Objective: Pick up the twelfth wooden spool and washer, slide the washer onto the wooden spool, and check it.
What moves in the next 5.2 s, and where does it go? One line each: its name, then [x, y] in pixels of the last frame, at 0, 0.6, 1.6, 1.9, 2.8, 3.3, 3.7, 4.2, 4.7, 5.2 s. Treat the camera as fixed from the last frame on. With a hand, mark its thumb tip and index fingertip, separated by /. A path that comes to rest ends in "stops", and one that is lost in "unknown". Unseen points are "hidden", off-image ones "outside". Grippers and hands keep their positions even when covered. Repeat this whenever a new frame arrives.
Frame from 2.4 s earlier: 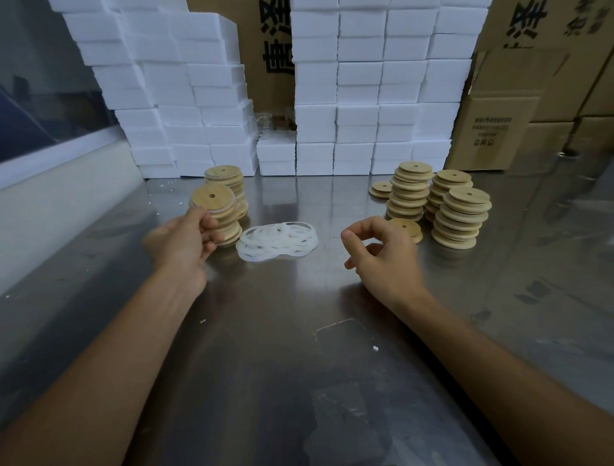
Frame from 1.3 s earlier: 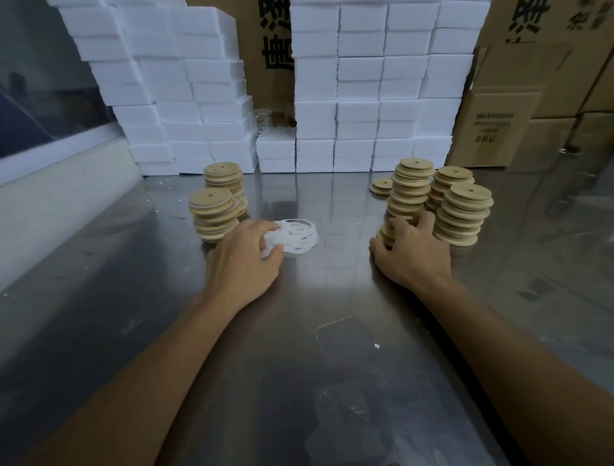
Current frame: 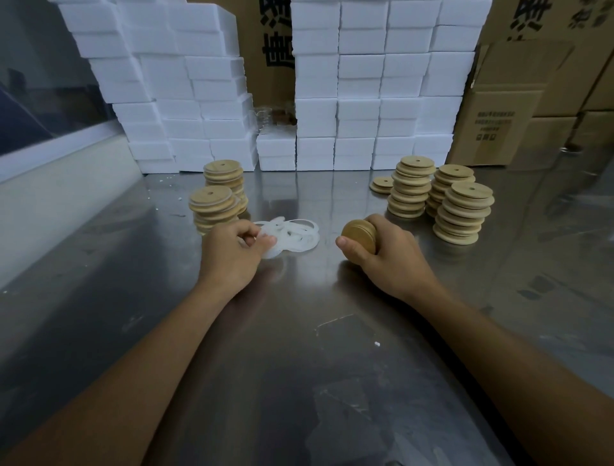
round wooden spool: [359, 236] [334, 237] [323, 249] [321, 247] [317, 243] [316, 246] [315, 241] [313, 250] [313, 246] [316, 241]
translucent white ring washer: [270, 233] [333, 237] [322, 252] [320, 250] [317, 248] [316, 251] [315, 247] [317, 256] [315, 251] [318, 245]
left hand: [273, 236]/[269, 239] [317, 230]/[316, 232] [302, 229]/[301, 235] [299, 235]/[300, 240] [291, 237]/[293, 246] [309, 236]/[312, 223] [300, 241]/[299, 234] [329, 246]/[322, 246] [320, 241]/[319, 230] [323, 239]/[316, 231]
right hand: [337, 236]/[356, 239] [340, 242]/[335, 220] [330, 229]/[335, 235] [329, 234]/[336, 238] [338, 244]/[342, 249] [331, 243]/[334, 244] [335, 234]/[338, 238] [330, 233]/[330, 238] [334, 233]/[332, 243] [339, 230]/[335, 235]

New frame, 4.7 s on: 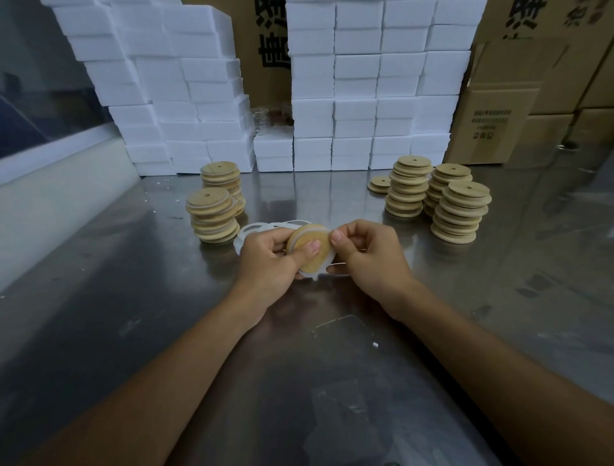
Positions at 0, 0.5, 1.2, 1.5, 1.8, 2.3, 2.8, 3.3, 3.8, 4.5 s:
round wooden spool: [310, 247] [313, 242] [312, 242] [309, 242] [316, 250] [312, 246] [303, 235] [313, 230] [313, 215] [280, 192]
translucent white ring washer: [313, 252] [315, 246] [314, 245] [311, 244] [317, 251] [313, 248] [303, 235] [313, 230] [313, 215] [280, 192]
left hand: [317, 242]/[316, 232] [320, 241]/[314, 232] [320, 244]/[314, 230] [318, 241]/[314, 231] [328, 252]/[321, 242] [323, 247]/[317, 232] [310, 234]/[304, 230] [299, 229]/[296, 212] [293, 229]/[294, 231] [264, 205]/[268, 211]
right hand: [331, 234]/[330, 244] [336, 231]/[332, 236] [331, 225]/[333, 234] [332, 227]/[333, 238] [338, 229]/[339, 238] [326, 226]/[332, 238] [317, 246]/[327, 250] [327, 232]/[334, 230] [326, 231]/[337, 224] [316, 245]/[315, 253]

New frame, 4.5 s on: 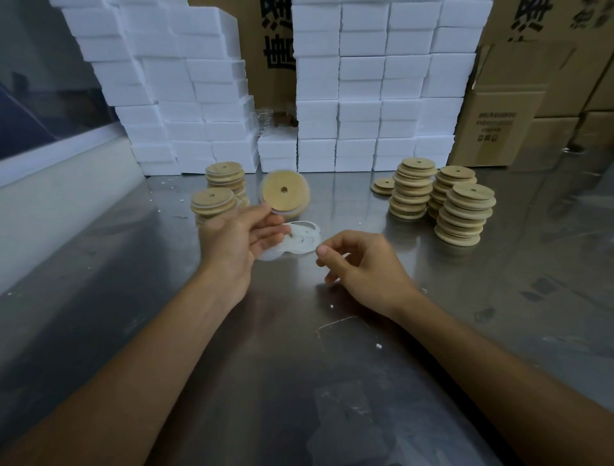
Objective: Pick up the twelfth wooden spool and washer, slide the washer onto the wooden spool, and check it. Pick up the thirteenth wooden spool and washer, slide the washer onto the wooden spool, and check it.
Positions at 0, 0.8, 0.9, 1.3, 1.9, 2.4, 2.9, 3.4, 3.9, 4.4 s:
round wooden spool: [285, 193] [208, 189] stops
round wooden spool: [472, 194] [472, 194] [472, 194] [472, 194] [461, 196] [427, 186] [384, 210] [374, 224] [372, 226] [334, 240]
translucent white ring washer: hidden hidden hidden hidden hidden hidden hidden [282, 239] [297, 238] [328, 241]
left hand: [269, 206]/[272, 211] [195, 191]/[201, 199] [200, 191]/[204, 201] [285, 245]/[276, 235] [286, 253]/[278, 239] [274, 249]/[274, 238] [282, 254]/[273, 239] [266, 244]/[276, 227] [276, 241]/[285, 236] [306, 233]/[308, 232]
right hand: [320, 246]/[319, 253] [319, 246]/[322, 261] [325, 242]/[326, 256] [421, 203]/[428, 193] [450, 217]/[463, 194] [428, 195]/[434, 184] [392, 215]/[391, 200] [380, 215]/[388, 203] [382, 217]/[393, 204] [348, 216]/[333, 237]

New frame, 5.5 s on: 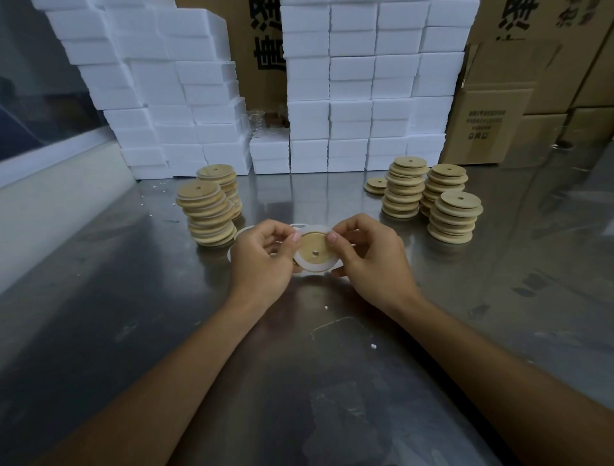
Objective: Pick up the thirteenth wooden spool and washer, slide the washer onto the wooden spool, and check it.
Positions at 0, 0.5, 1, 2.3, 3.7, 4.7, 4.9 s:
round wooden spool: [316, 249] [315, 250] [315, 252] [316, 263] [318, 258] [314, 268] [315, 265]
translucent white ring washer: [316, 249] [315, 253] [316, 255] [320, 269] [321, 260] [316, 268] [318, 266]
left hand: [294, 236]/[297, 236] [293, 245]/[293, 248] [292, 245]/[292, 253] [336, 265]/[316, 281] [329, 248]/[317, 273] [328, 261]/[315, 276] [332, 253]/[323, 260]
right hand: [329, 235]/[332, 237] [333, 242]/[335, 246] [333, 245]/[337, 247] [331, 245]/[323, 245] [326, 228]/[324, 238] [313, 241]/[317, 246] [319, 231]/[322, 245]

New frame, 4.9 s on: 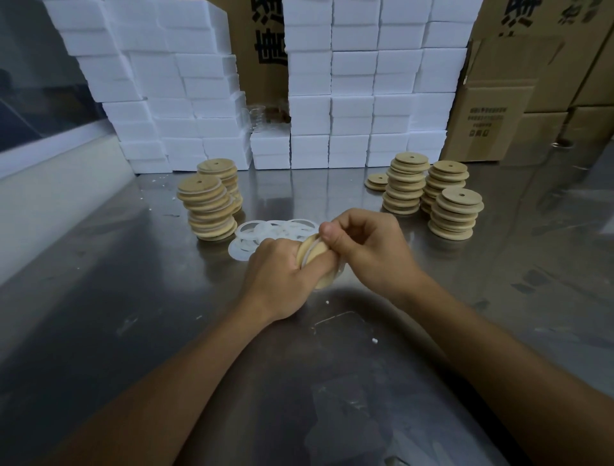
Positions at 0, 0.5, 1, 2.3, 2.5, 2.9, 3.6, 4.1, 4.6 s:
round wooden spool: [317, 259] [317, 259] [313, 252] [311, 227] [312, 228] [316, 211] [319, 221] [313, 236] [322, 241]
translucent white ring washer: [319, 260] [319, 258] [316, 253] [310, 230] [311, 230] [316, 213] [319, 222] [313, 238] hidden
left hand: [334, 248]/[324, 255] [334, 243]/[328, 249] [332, 242]/[326, 247] [310, 225]/[297, 248] [305, 226]/[303, 255] [300, 226]/[314, 251] [291, 225]/[298, 242] [292, 229]/[287, 233] [308, 233]/[315, 232]
right hand: [321, 226]/[323, 240] [327, 224]/[325, 243] [329, 228]/[326, 240] [331, 225]/[333, 224] [331, 225]/[333, 222] [326, 223]/[336, 221] [338, 229]/[344, 235] [331, 241]/[337, 242] [330, 237]/[334, 236]

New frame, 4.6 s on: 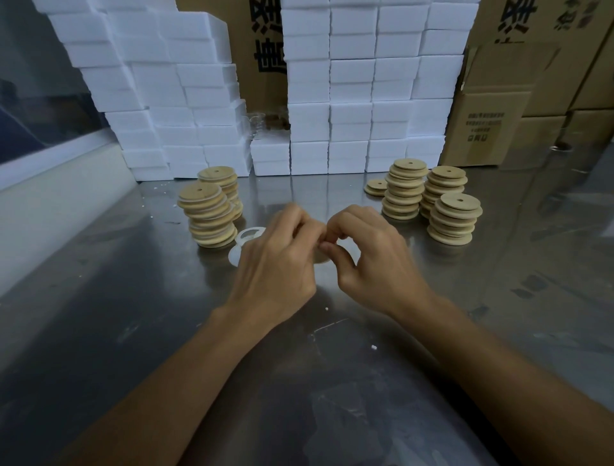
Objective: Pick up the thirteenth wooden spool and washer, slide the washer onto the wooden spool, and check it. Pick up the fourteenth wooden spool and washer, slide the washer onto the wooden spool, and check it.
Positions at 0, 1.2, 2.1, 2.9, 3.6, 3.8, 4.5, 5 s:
round wooden spool: [320, 248] [329, 236] [214, 162] stops
round wooden spool: [460, 204] [460, 204] [460, 204] [460, 204] [460, 204] [452, 199] [446, 183] [436, 194]
left hand: [307, 240]/[314, 239] [302, 239]/[306, 248] [191, 171]/[185, 161] [202, 180]/[204, 168] [273, 234]/[278, 239] [275, 245]/[281, 250] [297, 248]/[294, 249] [294, 247]/[290, 252]
right hand: [329, 244]/[333, 243] [348, 220]/[348, 224] [346, 227]/[346, 234] [356, 221]/[356, 228] [424, 219]/[438, 199] [427, 226]/[461, 184] [446, 195]/[452, 186] [418, 197]/[432, 184]

